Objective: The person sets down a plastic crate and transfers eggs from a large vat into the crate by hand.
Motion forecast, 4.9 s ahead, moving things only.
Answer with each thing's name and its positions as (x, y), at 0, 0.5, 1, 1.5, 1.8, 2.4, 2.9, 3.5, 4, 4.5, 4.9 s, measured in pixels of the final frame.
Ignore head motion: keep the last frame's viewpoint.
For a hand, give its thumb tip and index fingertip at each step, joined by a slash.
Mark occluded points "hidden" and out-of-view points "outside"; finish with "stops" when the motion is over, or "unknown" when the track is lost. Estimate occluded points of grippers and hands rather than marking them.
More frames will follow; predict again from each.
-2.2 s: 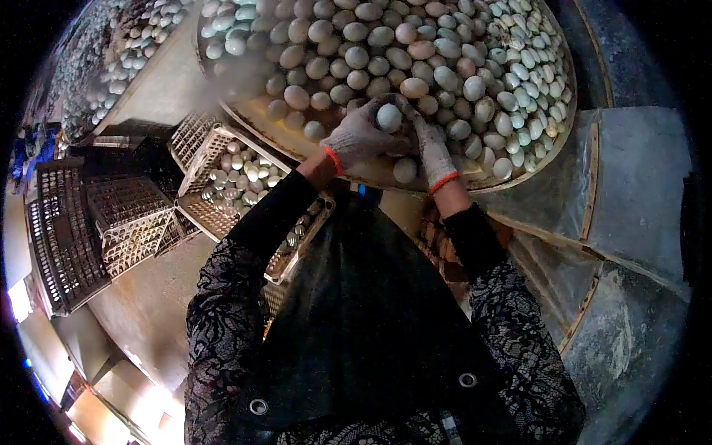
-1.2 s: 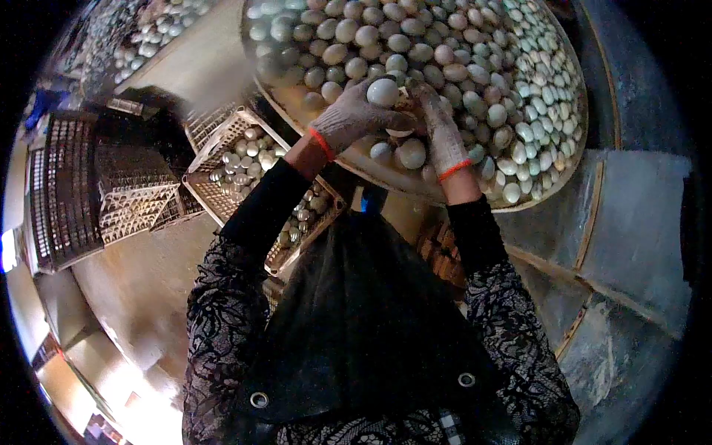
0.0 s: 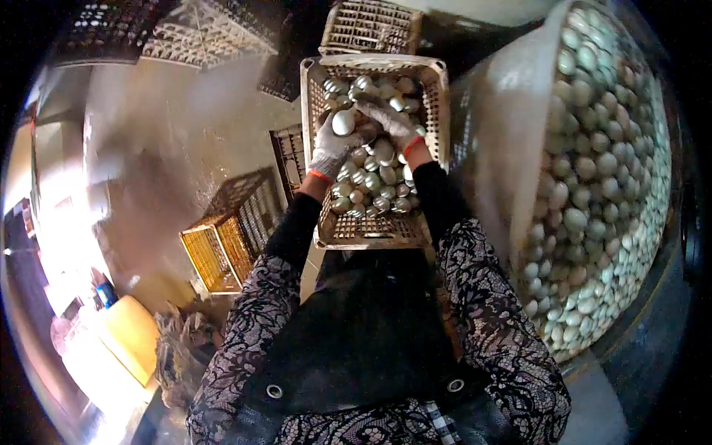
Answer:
handful of duck eggs: (354, 125) (345, 112) hidden hidden hidden hidden hidden hidden hidden hidden hidden
handful of duck eggs: hidden hidden hidden hidden (542, 271) (548, 268) (549, 273) (575, 273) (409, 108) (402, 89) hidden
left hand: (367, 130)/(350, 109) (362, 117)/(349, 103) (355, 124)/(348, 110) (539, 275)/(568, 250) (519, 282)/(561, 256) (537, 286)/(569, 253) (550, 312)/(570, 273) (559, 316)/(611, 268) (422, 129)/(422, 86) (407, 97)/(403, 74) (403, 111)/(399, 82)
right hand: (358, 108)/(353, 98) (338, 96)/(347, 88) (383, 136)/(383, 117) (533, 320)/(547, 308) (543, 286)/(551, 270) (565, 271)/(552, 254) (558, 273)/(545, 256) (592, 269)/(583, 238) (433, 101)/(424, 95) (415, 99)/(416, 83) (387, 152)/(396, 145)

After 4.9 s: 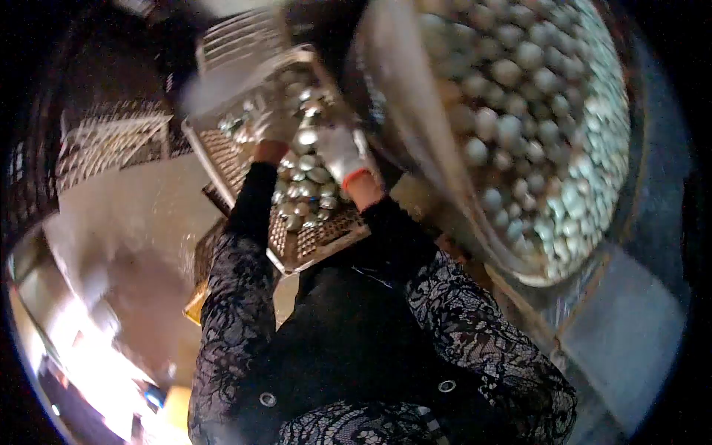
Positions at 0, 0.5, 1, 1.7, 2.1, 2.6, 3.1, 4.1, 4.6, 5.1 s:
handful of duck eggs: hidden (537, 214) (522, 196) (526, 193) (531, 188) (571, 180) (278, 130) (234, 145) hidden hidden
left hand: (300, 109)/(283, 84) (499, 212)/(525, 181) (496, 220)/(509, 159) (515, 211)/(518, 154) (532, 215)/(525, 157) (564, 203)/(577, 140) (303, 145)/(237, 103) (256, 143)/(247, 138) (272, 137)/(250, 119) (487, 221)/(514, 161)
right hand: (302, 158)/(309, 145) (537, 262)/(541, 246) (526, 215)/(526, 192) (527, 208)/(531, 188) (525, 198)/(534, 177) (576, 192)/(575, 163) (281, 118)/(259, 104) (234, 138)/(232, 119) (424, 254)/(416, 228) (518, 228)/(522, 202)

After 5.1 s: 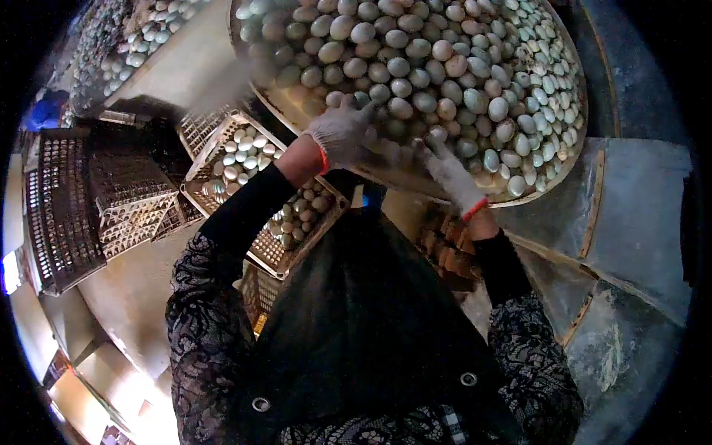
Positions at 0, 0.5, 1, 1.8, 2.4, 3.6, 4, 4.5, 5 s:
handful of duck eggs: (396, 133) (402, 136) (406, 134) (378, 131) (267, 221) hidden hidden hidden hidden
left hand: (372, 163)/(371, 107) (391, 153)/(392, 111) (397, 153)/(393, 115) (374, 138)/(368, 92) (266, 230)/(252, 213) (298, 214)/(285, 207) (357, 139)/(355, 110) (389, 157)/(402, 107) (397, 152)/(422, 116)
right hand: (422, 157)/(423, 135) (409, 138)/(401, 132) (416, 144)/(413, 120) (404, 102)/(381, 96) (261, 205)/(259, 214) (330, 220)/(323, 205) (463, 169)/(464, 150) (427, 147)/(425, 125) (427, 124)/(414, 118)

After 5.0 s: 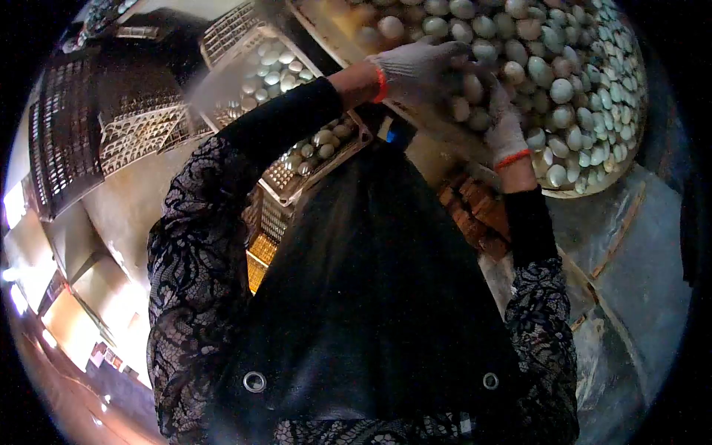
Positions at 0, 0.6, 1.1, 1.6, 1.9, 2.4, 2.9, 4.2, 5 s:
handful of duck eggs: (469, 98) (481, 81) (458, 42) (219, 135) (281, 134) (317, 120) hidden hidden hidden
handful of duck eggs: hidden hidden hidden hidden hidden hidden hidden (476, 92) (242, 130)
left hand: (438, 97)/(478, 65) (464, 89)/(474, 34) (447, 65)/outside (259, 145)/(229, 96) (291, 143)/(275, 119) (320, 127)/(315, 108) (297, 96)/(297, 78) (474, 115)/(478, 61) (254, 142)/(230, 108)
right hand: (482, 76)/(468, 66) (490, 76)/(486, 56) (476, 5)/outside (228, 88)/(232, 95) (295, 109)/(294, 114) (333, 115)/(335, 119) (396, 132)/(393, 120) (504, 76)/(480, 68) (240, 106)/(238, 102)

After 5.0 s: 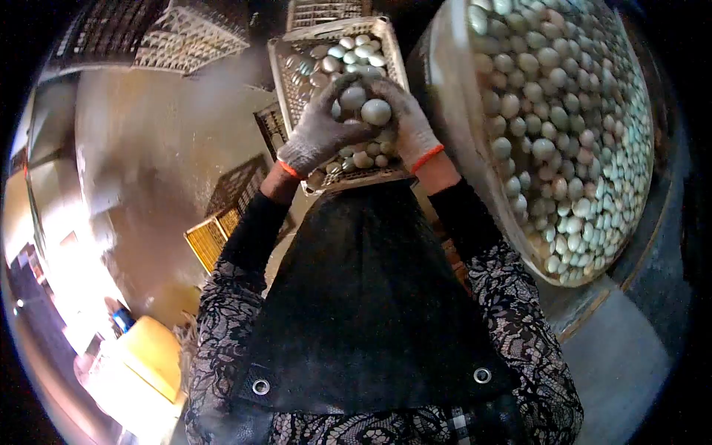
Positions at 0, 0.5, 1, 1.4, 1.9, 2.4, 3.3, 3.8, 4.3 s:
handful of duck eggs: (363, 109) (326, 121) hidden hidden hidden hidden hidden hidden hidden
handful of duck eggs: hidden hidden hidden hidden (509, 154) (513, 153) (536, 137) (512, 85) (347, 140)
left hand: (376, 128)/(362, 82) (331, 122)/(311, 109) (322, 137)/(312, 133) (462, 115)/(477, 85) (489, 159)/(525, 122) (508, 154)/(528, 130) (543, 144)/(549, 117) (532, 100)/(533, 65) (353, 143)/(344, 123)
right hand: (378, 89)/(367, 81) (324, 112)/(318, 109) (318, 108)/(330, 98) (523, 193)/(525, 181) (510, 169)/(509, 156) (530, 151)/(511, 145) (562, 133)/(544, 122) (528, 93)/(518, 65) (355, 126)/(347, 128)

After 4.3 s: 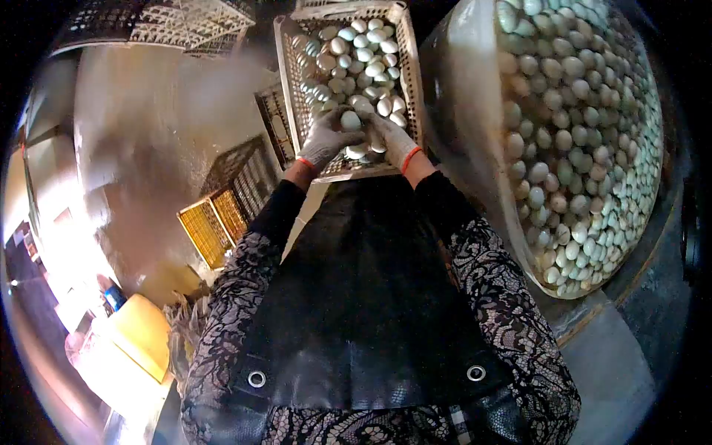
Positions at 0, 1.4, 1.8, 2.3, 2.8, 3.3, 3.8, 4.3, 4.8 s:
handful of duck eggs: hidden (543, 188) (533, 175) (538, 175) (542, 179) (561, 180) (526, 92) (381, 86) (384, 80)
left hand: (366, 136)/(356, 112) (511, 176)/(549, 149) (511, 180)/(543, 152) (529, 181)/(548, 152) (536, 184)/(553, 162) (544, 185)/(575, 160) (501, 119)/(546, 59) (375, 98)/(388, 58) (385, 77)/(392, 58)
right hand: (368, 116)/(359, 116) (537, 219)/(551, 208) (529, 186)/(538, 173) (548, 184)/(535, 172) (562, 183)/(544, 168) (581, 186)/(562, 168) (559, 100)/(534, 74) (404, 75)/(392, 75) (407, 76)/(394, 80)

